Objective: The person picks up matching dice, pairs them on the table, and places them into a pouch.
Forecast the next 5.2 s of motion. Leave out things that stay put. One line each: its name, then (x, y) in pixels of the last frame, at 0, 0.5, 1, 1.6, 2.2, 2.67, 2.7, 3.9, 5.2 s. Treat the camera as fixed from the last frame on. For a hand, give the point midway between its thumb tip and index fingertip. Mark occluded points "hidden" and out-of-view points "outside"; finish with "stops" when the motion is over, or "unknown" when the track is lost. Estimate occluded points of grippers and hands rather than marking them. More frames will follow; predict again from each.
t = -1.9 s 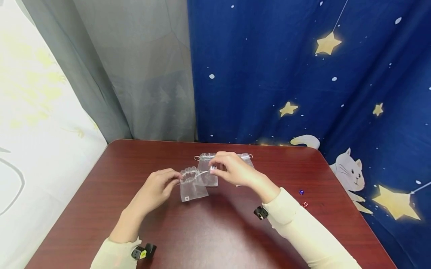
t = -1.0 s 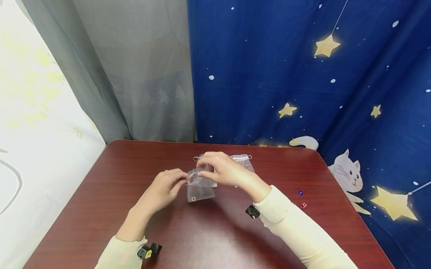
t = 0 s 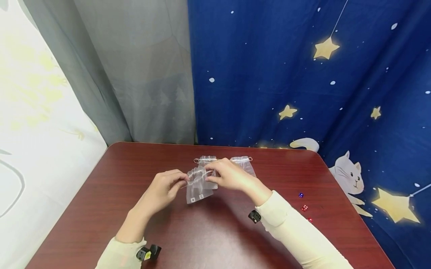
sheer white drawstring pouch: (199, 186) (194, 183) (190, 182) (186, 180) (176, 180) (162, 181) (161, 181) (165, 170) (165, 170)
white die: (201, 197) (194, 194) (189, 192) (187, 190) (178, 190) (166, 192) (165, 192) hidden hidden
left hand: (183, 182) (177, 174) (170, 171) (160, 172) (149, 171) (138, 169) (137, 169) (151, 161) (179, 171)
right hand: (200, 177) (205, 172) (212, 173) (215, 174) (202, 171) (186, 173) (186, 173) (183, 161) (217, 164)

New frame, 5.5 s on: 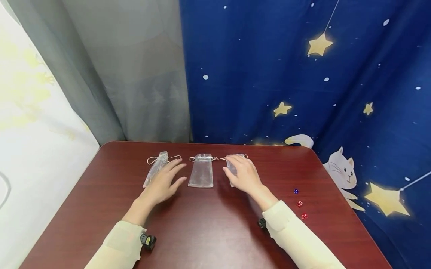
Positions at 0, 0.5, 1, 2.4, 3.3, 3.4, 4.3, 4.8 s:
left hand: (181, 172) (187, 174) (189, 174) (196, 192) unknown
right hand: (220, 163) (228, 165) (240, 167) (258, 175) (276, 188) (277, 190) (274, 203) (276, 203)

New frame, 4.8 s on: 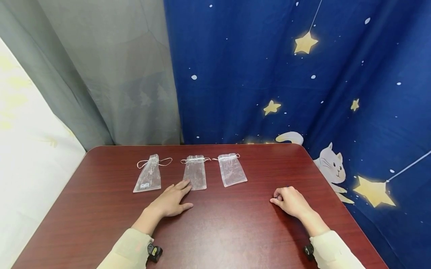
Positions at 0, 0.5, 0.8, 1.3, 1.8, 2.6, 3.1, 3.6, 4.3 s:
blue die: (276, 198) (271, 186) (264, 181) (249, 177) (235, 179) (212, 188) (204, 199) (205, 206) hidden
right hand: (269, 201) (263, 189) (256, 183) (242, 180) (229, 182) (205, 192) (198, 204) (199, 211) (198, 208)

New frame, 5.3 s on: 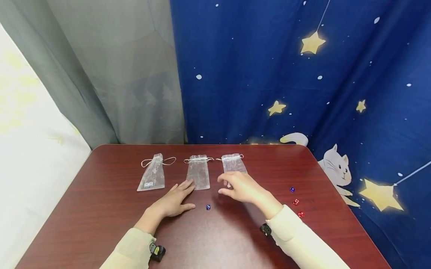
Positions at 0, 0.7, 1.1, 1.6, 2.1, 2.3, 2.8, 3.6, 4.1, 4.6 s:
right hand: (215, 188) (228, 186) (236, 186) (245, 184) (256, 184) (262, 182) (276, 180) (286, 186) (287, 192) (285, 188)

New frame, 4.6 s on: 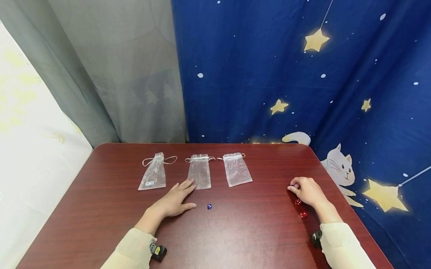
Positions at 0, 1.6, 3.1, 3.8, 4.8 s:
blue die: (292, 185) (258, 177) (230, 195) (222, 202) (223, 203)
right hand: (287, 188) (252, 180) (225, 200) (217, 205) (216, 201)

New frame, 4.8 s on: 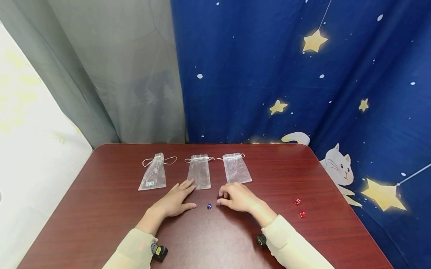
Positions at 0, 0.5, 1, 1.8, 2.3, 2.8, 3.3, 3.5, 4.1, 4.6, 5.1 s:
sheer white drawstring pouch: (199, 172) (199, 172) (200, 172) (199, 171) (205, 169) (209, 166) (206, 168) (206, 170) (208, 179) (199, 176) (197, 174)
left hand: (192, 195) (190, 181) (188, 168) (188, 173) (193, 171) (196, 170) (187, 158) (189, 162) (189, 173) (182, 168) (177, 168)
right hand: (215, 201) (215, 194) (215, 188) (216, 180) (217, 161) (215, 162) (213, 167) (211, 168) (209, 172) (206, 179) (207, 196)

